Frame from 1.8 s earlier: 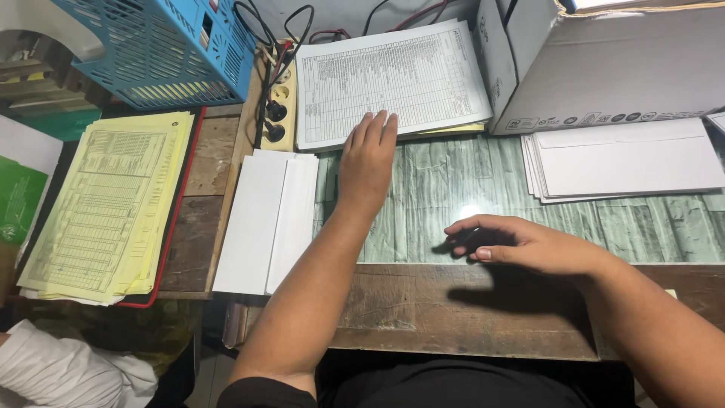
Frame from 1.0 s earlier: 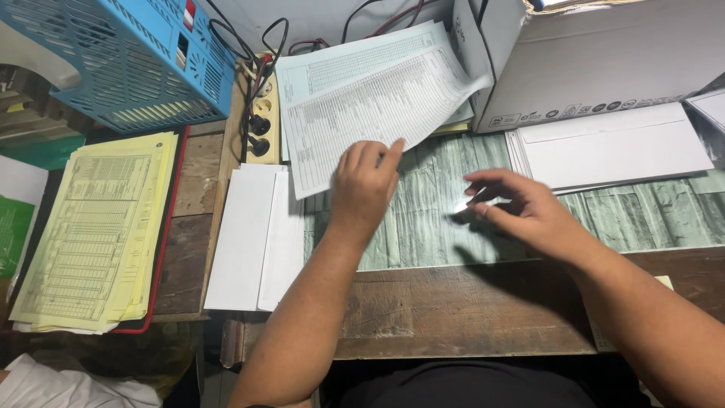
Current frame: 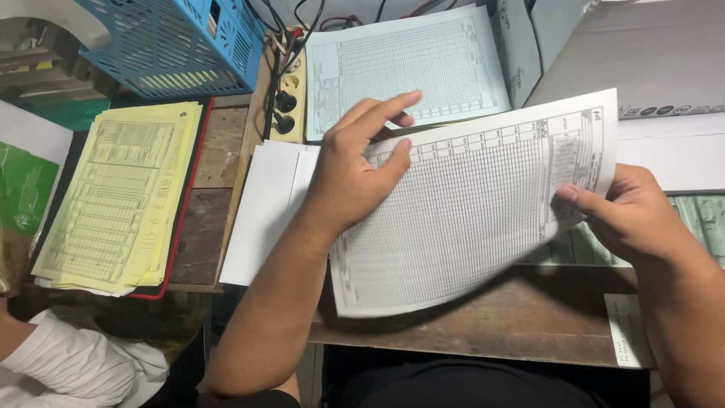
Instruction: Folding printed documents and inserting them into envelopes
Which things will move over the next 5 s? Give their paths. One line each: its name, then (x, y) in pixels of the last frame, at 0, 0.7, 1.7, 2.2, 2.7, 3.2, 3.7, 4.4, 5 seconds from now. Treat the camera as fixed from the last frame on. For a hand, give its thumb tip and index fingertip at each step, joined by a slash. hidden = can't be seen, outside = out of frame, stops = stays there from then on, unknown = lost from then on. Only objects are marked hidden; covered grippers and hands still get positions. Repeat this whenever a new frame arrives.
white printed form sheet: (476, 204) (482, 201) (488, 218) (489, 175) (489, 229) (440, 217) (434, 220) (432, 221) (428, 221)
left hand: (405, 142)/(418, 95) (450, 259)/(451, 181) (455, 294)/(469, 223) (349, 193)/(384, 138) (445, 231)/(443, 181) (454, 254)/(472, 217) (456, 257)/(458, 219) (459, 262)/(451, 248) (446, 237)/(447, 177)
right hand: (566, 193)/(558, 197) (566, 171)/(583, 104) (549, 249)/(556, 197) (604, 155)/(603, 133) (560, 171)/(563, 177) (558, 178)/(548, 172) (494, 240)/(488, 221) (484, 246)/(475, 178) (479, 241)/(465, 193)

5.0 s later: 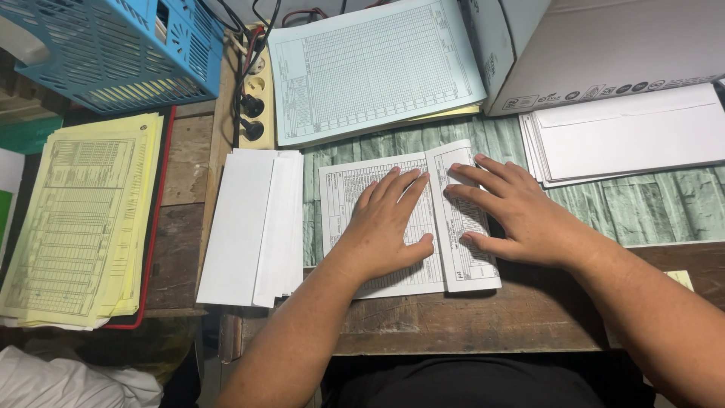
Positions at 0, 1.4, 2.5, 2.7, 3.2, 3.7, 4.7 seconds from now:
white printed form sheet: (410, 223) (409, 224) (407, 225) (407, 225) (407, 223) (409, 224) (450, 172)
left hand: (430, 238)/(426, 175) (446, 257)/(430, 183) (445, 259)/(431, 180) (444, 259)/(430, 180) (445, 260)/(429, 180) (444, 260)/(429, 183) (437, 206)/(359, 125)
right hand: (464, 240)/(445, 190) (455, 248)/(444, 190) (458, 213)/(459, 154) (464, 238)/(462, 171) (502, 370)/(492, 286) (446, 214)/(462, 156) (498, 199)/(513, 175)

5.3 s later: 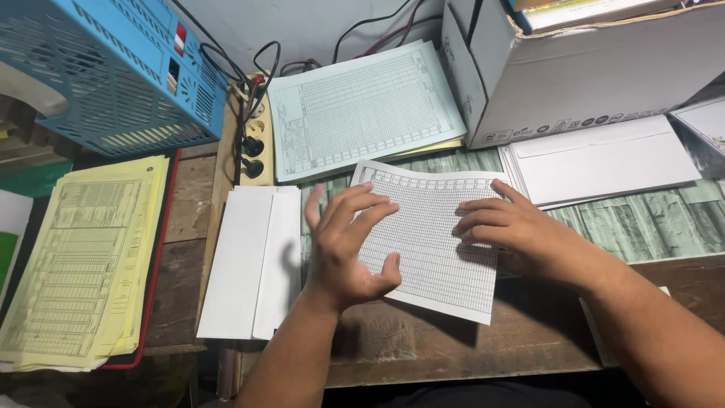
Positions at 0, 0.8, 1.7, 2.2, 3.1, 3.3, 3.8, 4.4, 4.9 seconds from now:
white printed form sheet: (421, 238) (423, 239) (408, 239) (408, 243) (410, 251) stops
left hand: (397, 261)/(397, 213) (424, 272)/(410, 250) (394, 242)/(409, 200) (419, 269)/(415, 218) (426, 277)/(422, 221) (426, 277)/(422, 221) (430, 289)/(420, 220) (435, 318)/(416, 213) (431, 319)/(416, 210)
right hand: (498, 254)/(467, 244) (470, 246)/(445, 234) (446, 256)/(438, 219) (450, 265)/(443, 219) (448, 272)/(443, 219) (448, 272)/(444, 219) (451, 283)/(446, 220) (435, 267)/(440, 196) outside/(467, 333)

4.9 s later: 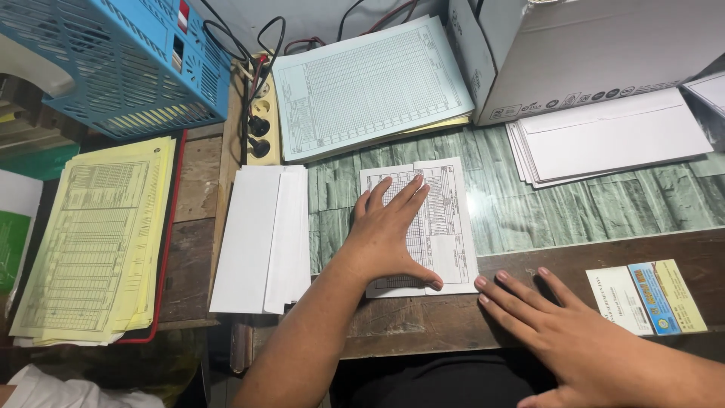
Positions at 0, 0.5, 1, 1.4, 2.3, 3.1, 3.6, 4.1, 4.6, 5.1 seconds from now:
white printed form sheet: (419, 229) (419, 230) (428, 215) (438, 199) (434, 215) (427, 207) (421, 212) (422, 213) (398, 210) (421, 206)
left hand: (441, 290)/(426, 185) (445, 291)/(425, 173) (452, 277)/(424, 157) (352, 163)/(371, 151) (411, 186)/(406, 165) (410, 206)/(371, 142) (428, 197)/(417, 172) (399, 210)/(394, 155) (381, 213)/(396, 187) (431, 227)/(420, 196)
right hand: outside/(479, 300) (439, 217)/(449, 152) (460, 221)/(468, 151) (474, 209)/(478, 205) (468, 222)/(459, 196) (478, 198)/(484, 142) (465, 234)/(439, 179) (463, 216)/(452, 187) (477, 201)/(470, 146) (443, 235)/(430, 195)

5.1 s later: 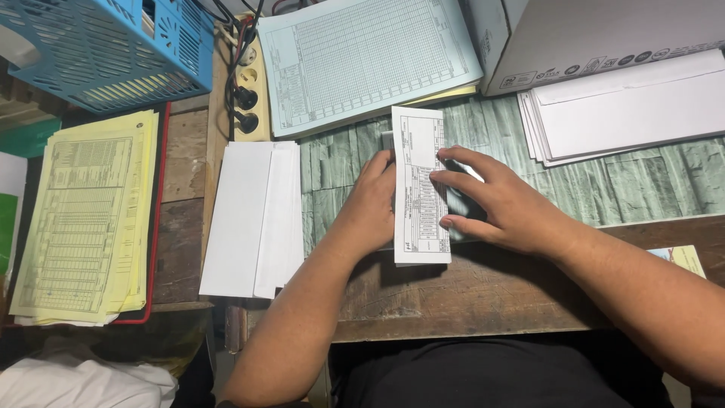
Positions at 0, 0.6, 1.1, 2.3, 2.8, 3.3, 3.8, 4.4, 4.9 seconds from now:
left hand: (431, 211)/(419, 176) (385, 189)/(397, 147) (400, 210)/(390, 150) (409, 230)/(393, 163) (413, 265)/(394, 163) (412, 274)/(393, 164) (409, 273)/(393, 158) stops
right hand: (443, 220)/(430, 176) (441, 235)/(434, 182) (446, 236)/(428, 185) (443, 243)/(428, 183) (443, 258)/(427, 182) (425, 227)/(426, 151) (496, 368)/(451, 281) (432, 192)/(426, 129) (536, 152)/(543, 124)

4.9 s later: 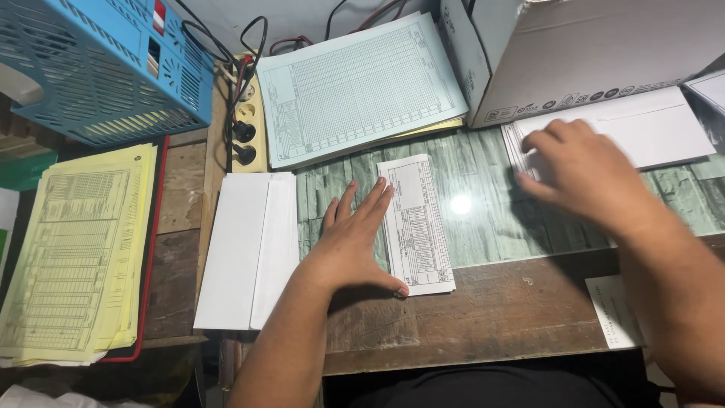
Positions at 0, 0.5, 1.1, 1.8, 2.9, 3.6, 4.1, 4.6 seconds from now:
white printed form sheet: (416, 226) (419, 220) (422, 243) (422, 243) hidden hidden hidden hidden
white envelope: (629, 130) (614, 138) (444, 201) (439, 259) (432, 215) (427, 216) (430, 215) (421, 217)
left hand: (406, 297)/(390, 187) (428, 255)/(401, 187) (410, 209)/(413, 201) (437, 238)/(425, 230) (415, 195)/(399, 171) (437, 231)/(366, 149) (437, 242)/(391, 151) (394, 226)/(374, 147)
right hand: (520, 180)/(525, 154) (597, 171)/(586, 166) (481, 208)/(475, 155) (453, 262)/(444, 218) (460, 212)/(453, 211) (443, 228)/(442, 218) (442, 227)/(443, 224) (451, 238)/(449, 215)

